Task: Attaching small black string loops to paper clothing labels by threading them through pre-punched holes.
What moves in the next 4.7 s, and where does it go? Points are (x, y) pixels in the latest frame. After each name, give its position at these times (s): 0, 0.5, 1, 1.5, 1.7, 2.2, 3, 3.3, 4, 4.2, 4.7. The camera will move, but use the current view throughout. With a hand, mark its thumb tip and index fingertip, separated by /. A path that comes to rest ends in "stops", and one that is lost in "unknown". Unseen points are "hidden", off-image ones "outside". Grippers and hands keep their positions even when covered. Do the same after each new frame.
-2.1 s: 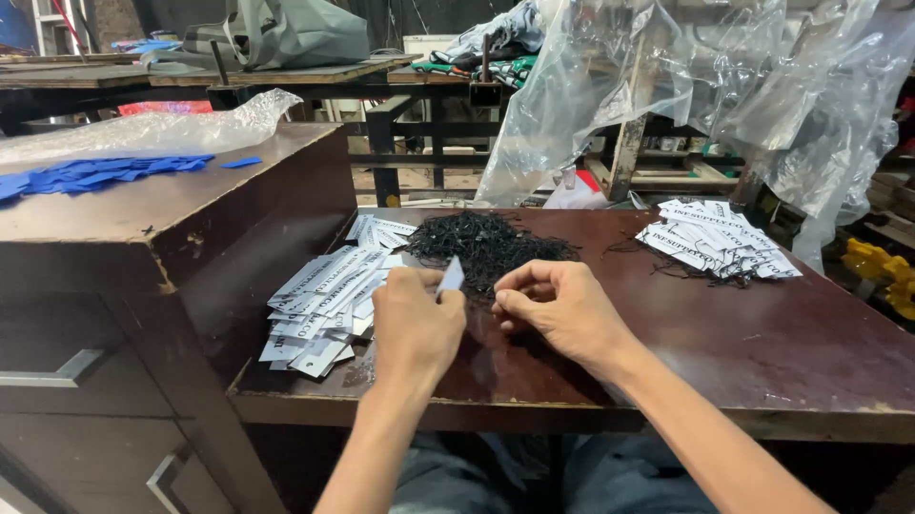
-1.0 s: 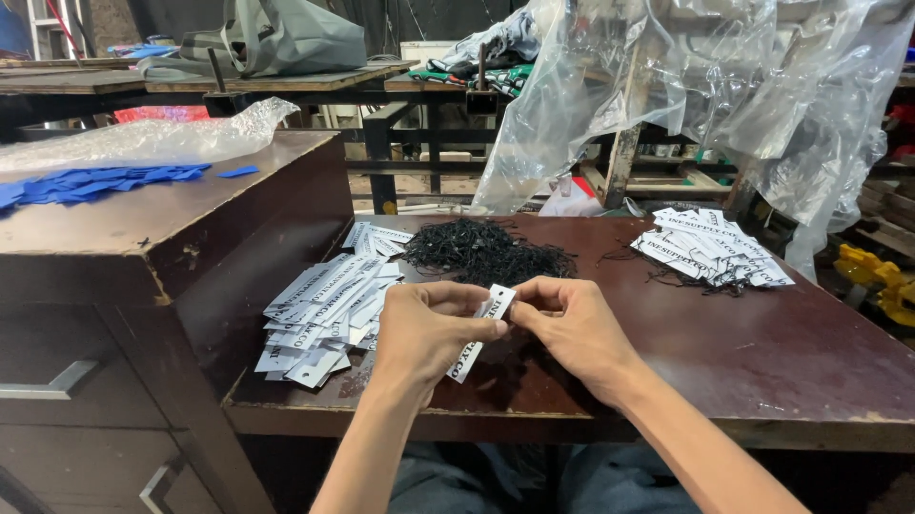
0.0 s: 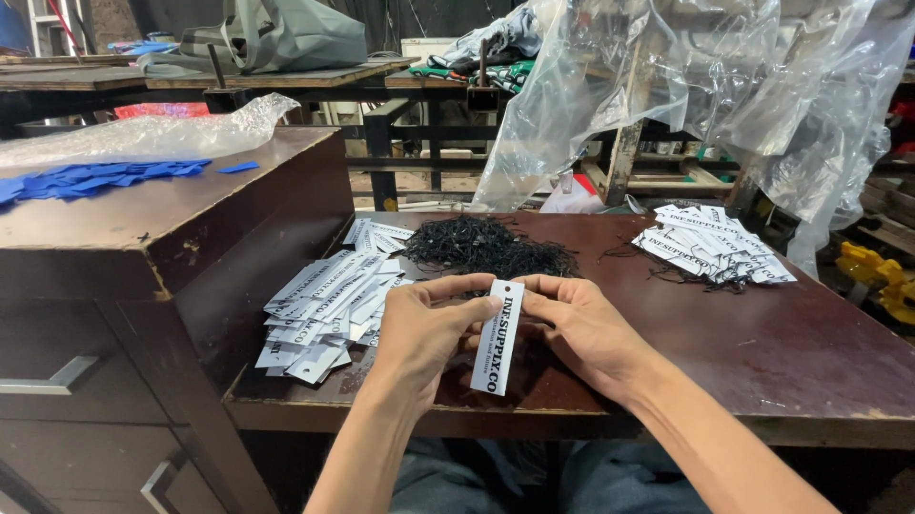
white printed paper label: (497, 337) (502, 341) (517, 346) (498, 328) (482, 313) (460, 293) (456, 299) (476, 297) (495, 309) (510, 303) (526, 294)
small black string loop: hidden hidden (497, 300) (488, 302) (478, 298) (480, 297) (496, 306) (494, 341) (475, 302) (471, 291) (480, 290)
left hand: (502, 305)/(497, 280) (497, 307)/(493, 284) (496, 308)/(488, 299) (477, 304)/(477, 290) (450, 293)/(453, 278) (423, 283)/(423, 265) (426, 288)/(422, 267) (452, 285)/(448, 263) (466, 290)/(471, 264) (449, 287)/(457, 261) (496, 274)/(495, 266)
right hand: (507, 291)/(490, 295) (490, 295)/(474, 303) (492, 305)/(486, 301) (498, 305)/(493, 310) (504, 312)/(500, 304) (535, 323)/(523, 321) (575, 357)/(572, 351) (477, 296)/(485, 277) (457, 315)/(468, 308) (468, 302)/(473, 304) (506, 300)/(497, 302)

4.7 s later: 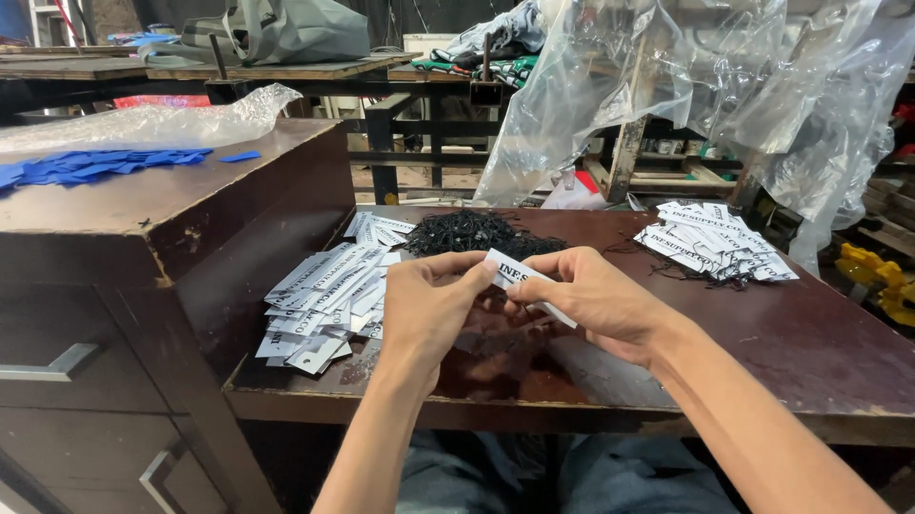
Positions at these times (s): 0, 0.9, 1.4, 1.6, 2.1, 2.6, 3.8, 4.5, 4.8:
white printed paper label: (529, 286) (496, 275) (525, 258) (542, 251) (662, 205) (696, 218) stops
small black string loop: (482, 282) (498, 281) (520, 257) (539, 248) (661, 208) (693, 221) hidden hidden hidden
left hand: (499, 266)/(498, 258) (455, 263)/(451, 259) (443, 267)/(445, 262) (425, 277)/(420, 264) (437, 280)/(442, 277) (438, 281)/(444, 278) (369, 265)/(352, 257) (365, 255)/(367, 249) (370, 248)/(371, 237)
right hand: (509, 293)/(499, 295) (546, 283)/(538, 288) (557, 272)/(558, 298) (573, 262)/(574, 289) (682, 223)/(682, 227) (721, 214)/(732, 220) (613, 287)/(608, 278) (570, 311)/(564, 299) (455, 313)/(447, 306)

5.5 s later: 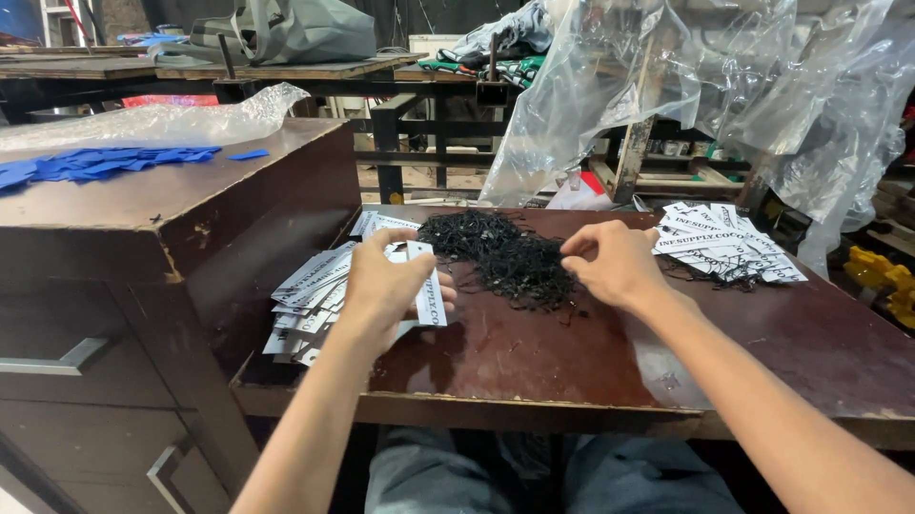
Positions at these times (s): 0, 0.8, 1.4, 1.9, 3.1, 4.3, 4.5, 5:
white printed paper label: (426, 284) (427, 297) (433, 301) (517, 318) (526, 326) (552, 323) (544, 335) (526, 306)
small black string loop: hidden (447, 276) (522, 274) (535, 283) hidden (532, 283) (528, 290) (522, 286)
left hand: (433, 263)/(418, 238) (429, 282)/(431, 256) (430, 282)/(430, 257) (520, 289)/(518, 280) (524, 290)/(518, 268) (552, 292)/(519, 256) (532, 299)/(523, 279) (512, 277)/(498, 261)
right hand: (565, 262)/(561, 258) (442, 269)/(451, 271) (509, 256)/(533, 265) (541, 280)/(532, 270) (516, 286)/(502, 290) (535, 274)/(521, 267) (531, 281)/(529, 285) (533, 276)/(537, 288)

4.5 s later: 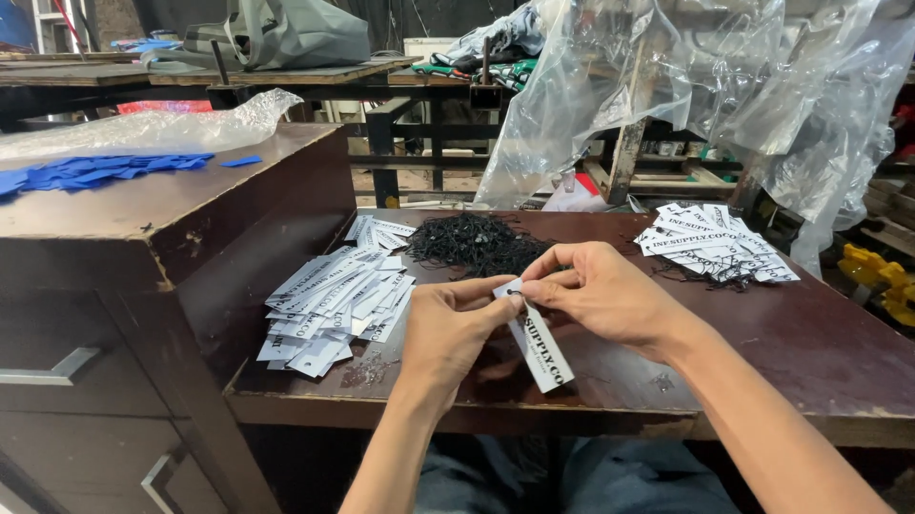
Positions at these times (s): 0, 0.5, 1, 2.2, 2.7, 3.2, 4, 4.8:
white printed paper label: (533, 336) (514, 307) (491, 294) (496, 276) (512, 271) (718, 219) (699, 260) (699, 260)
small black string loop: (518, 291) (512, 287) (512, 292) (499, 280) (516, 277) (721, 224) hidden hidden
left hand: (521, 300)/(513, 280) (501, 279)/(488, 262) (467, 271)/(456, 257) (479, 253)/(466, 238) (485, 257)/(469, 247) (482, 273)/(483, 271) (351, 272)/(333, 273) (326, 260)/(334, 253)
right hand: (520, 282)/(519, 286) (523, 277)/(527, 289) (553, 281)/(553, 301) (510, 294)/(507, 294) (557, 288)/(550, 293) (761, 236)/(754, 244) (630, 278)/(627, 280) (479, 291)/(474, 286)

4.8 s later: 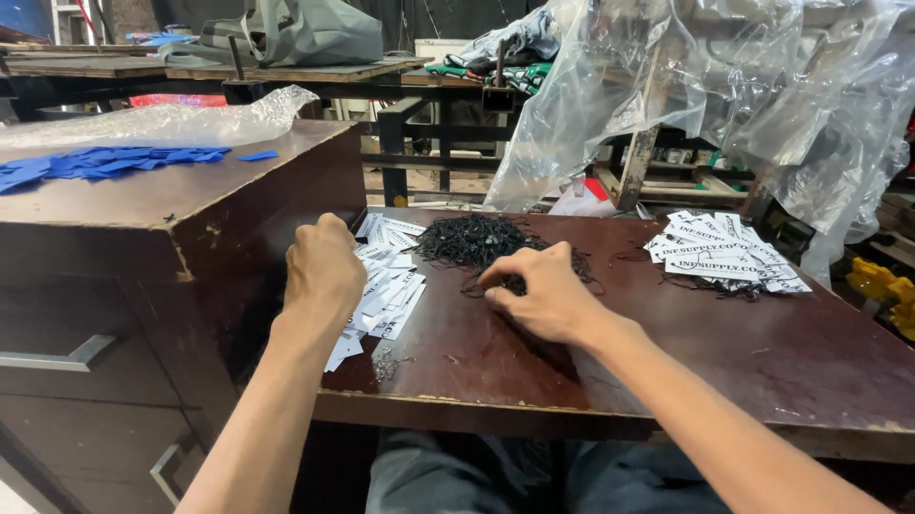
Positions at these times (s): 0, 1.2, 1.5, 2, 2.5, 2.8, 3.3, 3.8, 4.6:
white printed paper label: hidden (406, 252) (429, 262) (474, 288) (508, 304) (504, 319) (510, 328) (510, 332) (510, 341)
small black string loop: (473, 287) (476, 291) (489, 311) (533, 311) (537, 296) (534, 289) (531, 289) (526, 287) (517, 286)
left hand: (340, 257)/(348, 250) (400, 259)/(409, 245) (435, 278)/(436, 244) (490, 296)/(474, 271) (514, 297)/(511, 268) (522, 282)/(524, 273) (527, 286)/(533, 279) (539, 291)/(534, 298) (510, 305)/(509, 284)
right hand: (492, 292)/(485, 287) (476, 287)/(486, 291) (477, 307)/(494, 314) (532, 284)/(526, 297) (540, 286)/(530, 294) (542, 284)/(529, 291) (539, 283)/(525, 294) (523, 288)/(516, 303) (533, 280)/(526, 276)

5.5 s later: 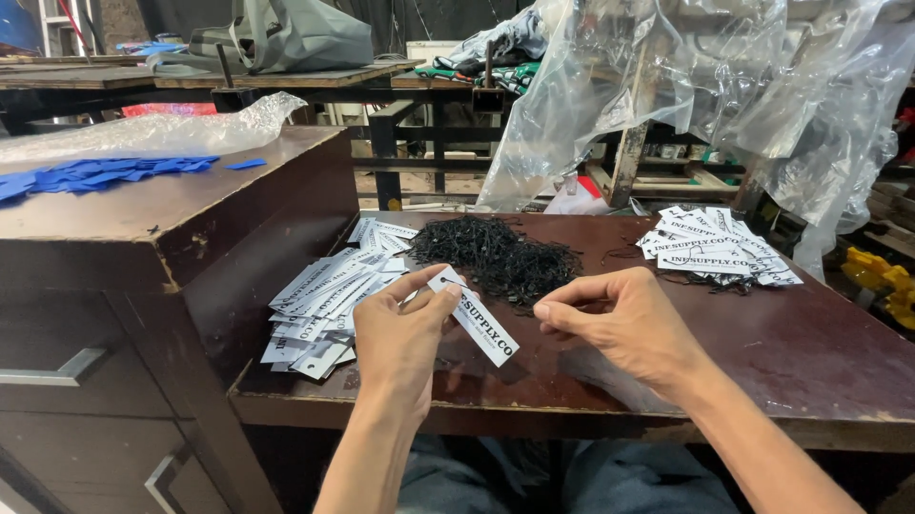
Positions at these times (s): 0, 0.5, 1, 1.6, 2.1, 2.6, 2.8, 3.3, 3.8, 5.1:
white printed paper label: (473, 316) (456, 308) (447, 303) (484, 302) (468, 284) (497, 270) (502, 269) (651, 212) (703, 224) (695, 224)
small black string loop: (497, 297) (508, 295) (516, 304) (499, 290) (477, 289) (499, 276) (505, 275) (653, 213) hidden hidden
left hand: (458, 294)/(446, 271) (442, 284)/(431, 264) (433, 275)/(423, 256) (482, 270)/(482, 246) (448, 261)/(438, 243) (468, 259)/(458, 250) (474, 258)/(464, 252) (462, 288)/(459, 276) (447, 290)/(456, 283) (334, 277)/(344, 259)
right hand: (540, 314)/(535, 312) (572, 311)/(566, 309) (581, 331)/(576, 328) (509, 311)/(504, 281) (518, 320)/(514, 325) (547, 301)/(546, 302) (555, 295)/(548, 293) (691, 229)/(689, 227) (708, 226)/(720, 218) (484, 301)/(487, 307)

